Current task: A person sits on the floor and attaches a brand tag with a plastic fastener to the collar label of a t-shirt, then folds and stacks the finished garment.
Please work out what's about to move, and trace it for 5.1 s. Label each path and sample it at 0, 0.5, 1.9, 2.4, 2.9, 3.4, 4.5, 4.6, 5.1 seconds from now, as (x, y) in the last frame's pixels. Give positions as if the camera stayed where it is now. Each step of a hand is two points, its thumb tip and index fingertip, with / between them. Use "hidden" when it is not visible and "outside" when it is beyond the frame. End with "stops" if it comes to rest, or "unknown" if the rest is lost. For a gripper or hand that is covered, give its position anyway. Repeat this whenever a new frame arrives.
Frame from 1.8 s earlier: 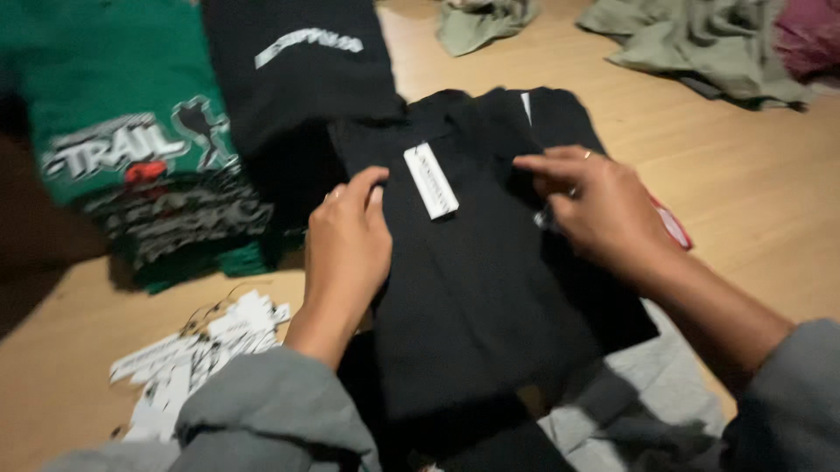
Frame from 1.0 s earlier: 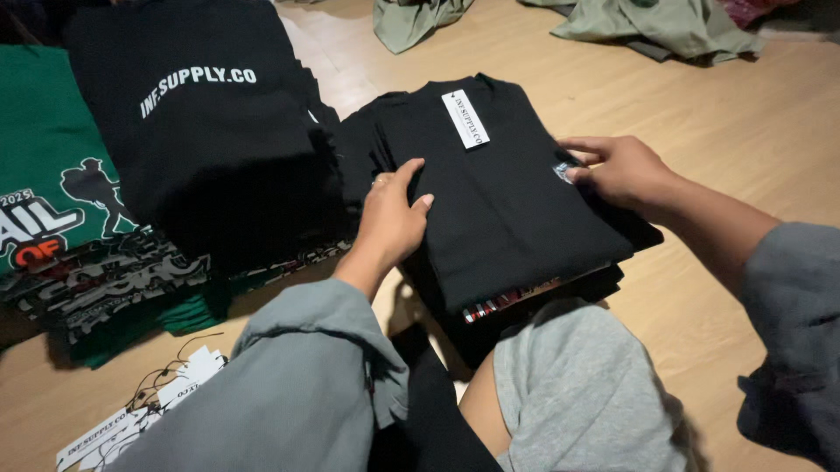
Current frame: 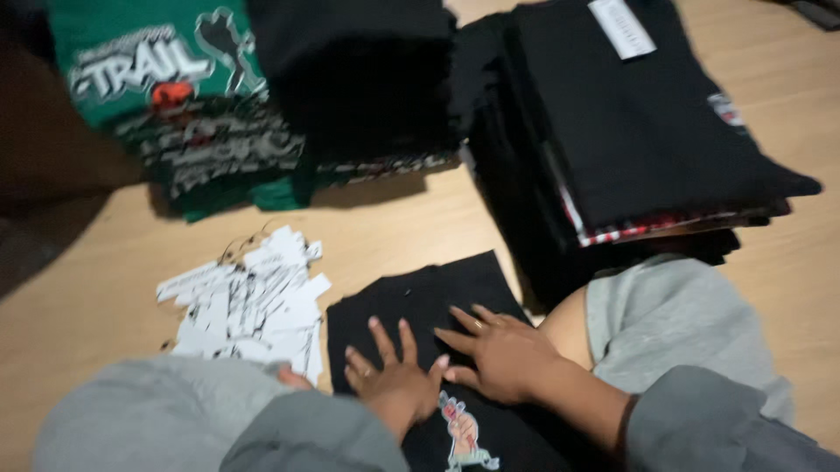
white brand tag with string fastener: hidden hidden hidden hidden hidden (243, 278) (361, 334) hidden hidden
left hand: (445, 355)/(400, 324) (408, 359)/(407, 331) (302, 300)/(309, 296) (274, 300)/(266, 318) (278, 297)/(269, 316) (241, 277)/(232, 272) (424, 345)/(432, 337) (424, 340)/(430, 332) (412, 318)/(411, 321)
right hand: (447, 375)/(438, 332) (453, 383)/(441, 355) (451, 376)/(446, 352) (453, 375)/(447, 352) (452, 374)/(448, 353) (450, 375)/(449, 353) (434, 350)/(435, 350) (435, 347)/(438, 348) (444, 336)/(443, 337)

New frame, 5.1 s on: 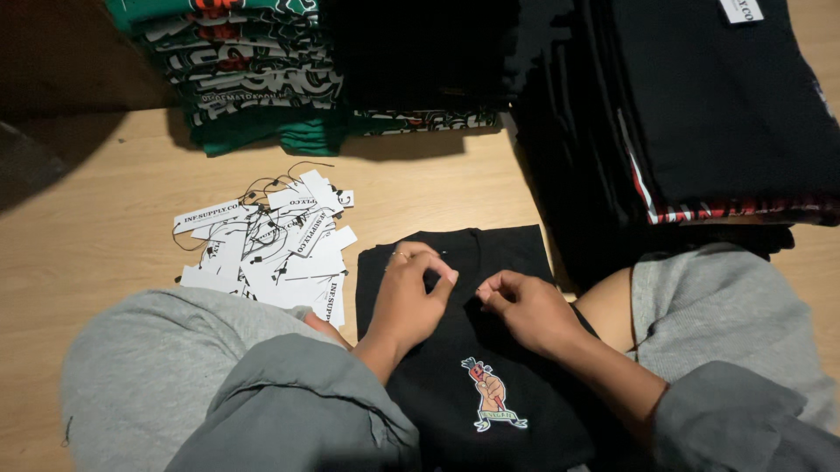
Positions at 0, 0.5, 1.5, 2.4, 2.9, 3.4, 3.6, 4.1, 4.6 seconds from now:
left hand: (451, 275)/(449, 278) (477, 296)/(479, 278) (419, 272)/(420, 276) (433, 255)/(433, 260) (438, 256)/(439, 257) (444, 261)/(444, 262) stops
right hand: (482, 297)/(479, 299) (481, 307)/(477, 286) (445, 255)/(445, 246) (453, 270)/(452, 263) stops

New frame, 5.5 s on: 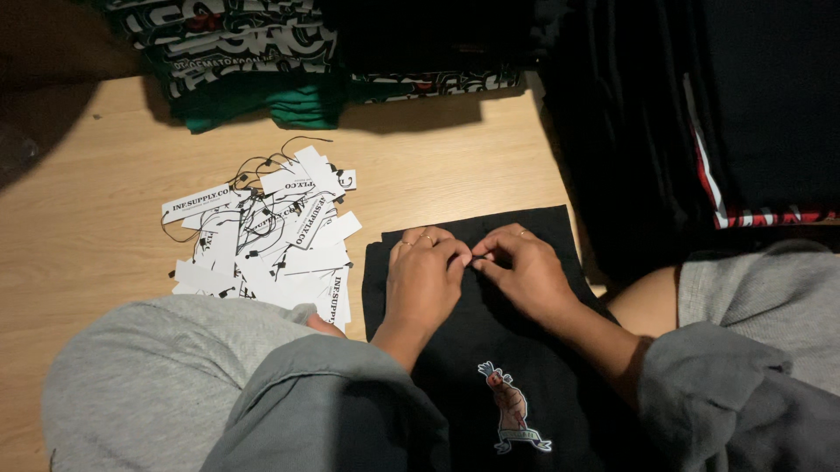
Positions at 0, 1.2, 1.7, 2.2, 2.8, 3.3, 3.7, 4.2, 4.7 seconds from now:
white brand tag with string fastener: hidden (385, 327) hidden hidden (442, 272) (436, 269) (448, 264) (459, 282) (467, 277)
left hand: (464, 257)/(466, 258) (465, 264)/(463, 264) (466, 265)/(467, 264) (470, 258)/(468, 259) (392, 247)/(380, 238) (381, 231)/(384, 234) (438, 269)/(426, 256) (488, 341)/(464, 258) (485, 311)/(467, 263)
right hand: (477, 265)/(478, 255) (478, 266)/(479, 262) (478, 261)/(483, 261) (502, 232)/(502, 232) (535, 228)/(529, 229) (493, 282)/(478, 250) (492, 285)/(486, 242) (511, 287)/(519, 254) (521, 254)/(518, 245)

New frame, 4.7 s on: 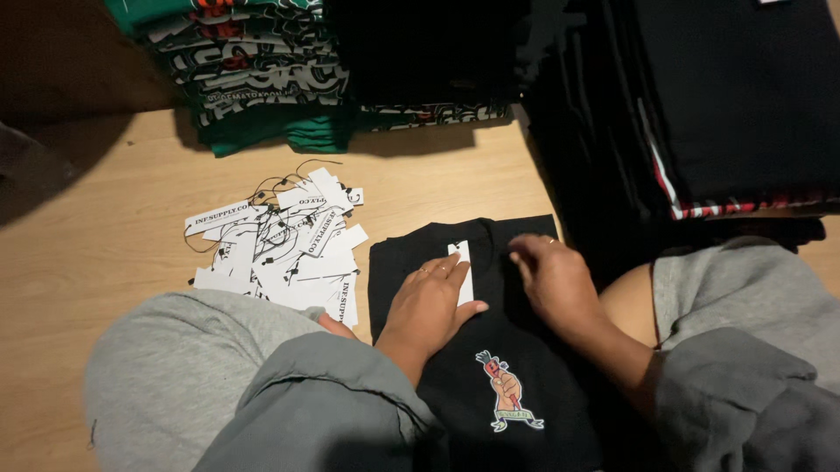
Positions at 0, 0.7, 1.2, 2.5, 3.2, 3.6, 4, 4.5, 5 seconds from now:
white brand tag with string fastener: (465, 275) (455, 268) (457, 274) (451, 254) (449, 254) (449, 256) (449, 256) (458, 264) (473, 262)
left hand: (482, 304)/(464, 264) (444, 275)/(448, 270) (476, 318)/(461, 259) (449, 254)/(457, 258) (449, 255)/(455, 258) (449, 255)/(453, 255) (448, 253)/(452, 254) (478, 267)/(460, 264) (464, 265)/(454, 253)
right hand: (513, 256)/(509, 249) (511, 269)/(495, 257) (480, 302)/(459, 284) (465, 312)/(479, 291) (464, 305)/(472, 270) (467, 309)/(478, 295) (459, 293)/(472, 257) (471, 303)/(480, 280) (476, 298)/(492, 282)

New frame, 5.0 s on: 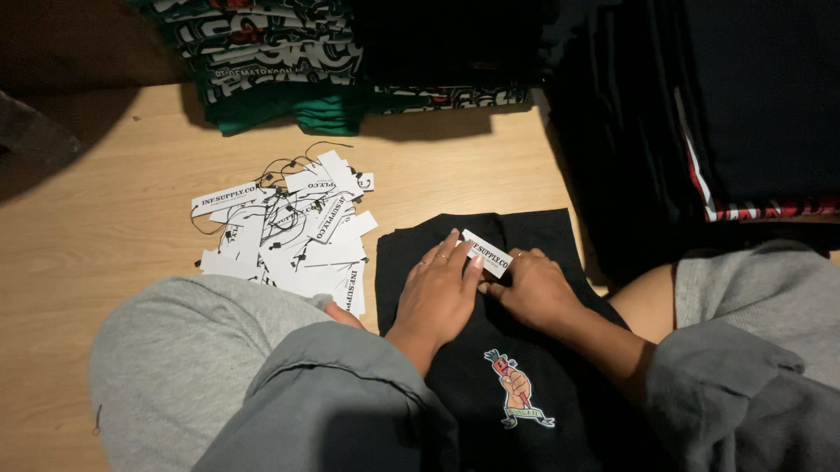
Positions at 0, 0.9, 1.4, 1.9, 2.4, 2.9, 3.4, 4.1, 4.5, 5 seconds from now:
black t-shirt with hand graphic: (493, 346) (493, 346) (493, 346) (493, 346) (494, 346) (488, 322) (505, 326) (791, 140) outside (813, 79)
white brand tag with string fastener: (487, 253) (471, 247) (471, 253) (472, 271) (472, 271) (469, 249) (472, 241) outside outside outside
left hand: (480, 257)/(468, 243) (477, 258)/(479, 254) (479, 268)/(479, 258) (452, 267)/(455, 242) (404, 273)/(379, 274) (403, 253)/(356, 257) (419, 231)/(433, 224) outside outside (693, 8)/outside
right hand: (488, 290)/(505, 274) (480, 299)/(490, 293) (480, 307)/(490, 293) (540, 268)/(541, 236) (549, 267)/(583, 237) (551, 258)/(556, 239) (574, 249)/(543, 221) outside outside outside

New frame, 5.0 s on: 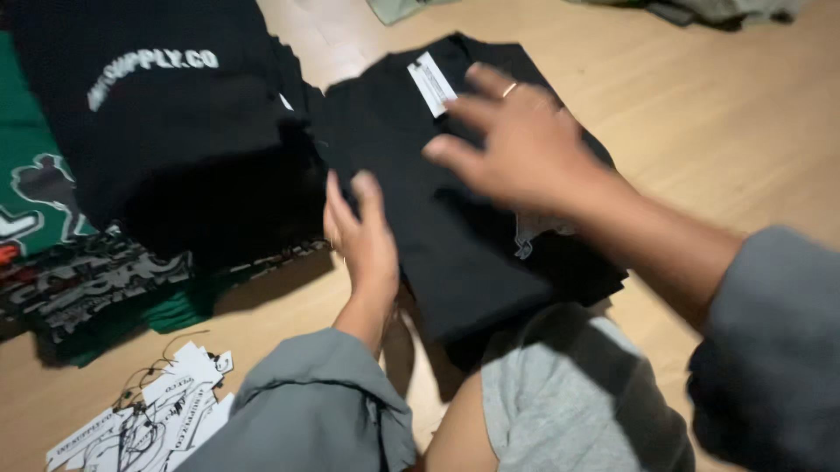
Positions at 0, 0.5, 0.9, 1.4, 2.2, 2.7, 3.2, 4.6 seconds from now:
black t-shirt with hand graphic: (459, 210) (513, 173) (585, 119) (671, 65) (322, 98) stops
white brand tag with string fastener: (432, 84) (458, 69) (532, 30) (625, 16) (624, 11) hidden hidden hidden
stack of folded black t-shirts with red-white print edges: (479, 334) (495, 297) (539, 263) (576, 201) (508, 143) stops
stack of black INF.SUPPLY.CO t-shirts: (171, 125) (171, 125) (171, 125) (171, 125) (171, 125) (171, 125) (262, 181) (255, 184)
left hand: (361, 184)/(331, 175) (404, 222)/(457, 226) (451, 180)/(500, 191) (520, 140)/(544, 161) (393, 232)/(421, 250) (172, 267)/(230, 284) (199, 241)/(224, 264) (208, 282)/(256, 283)
right hand: (430, 146)/(449, 103) (450, 189)/(453, 128) (517, 144)/(518, 90) (612, 99)/(603, 66) (521, 139)/(515, 105) (347, 159)/(374, 186) (316, 182)/(337, 205) (322, 212)/(344, 222)

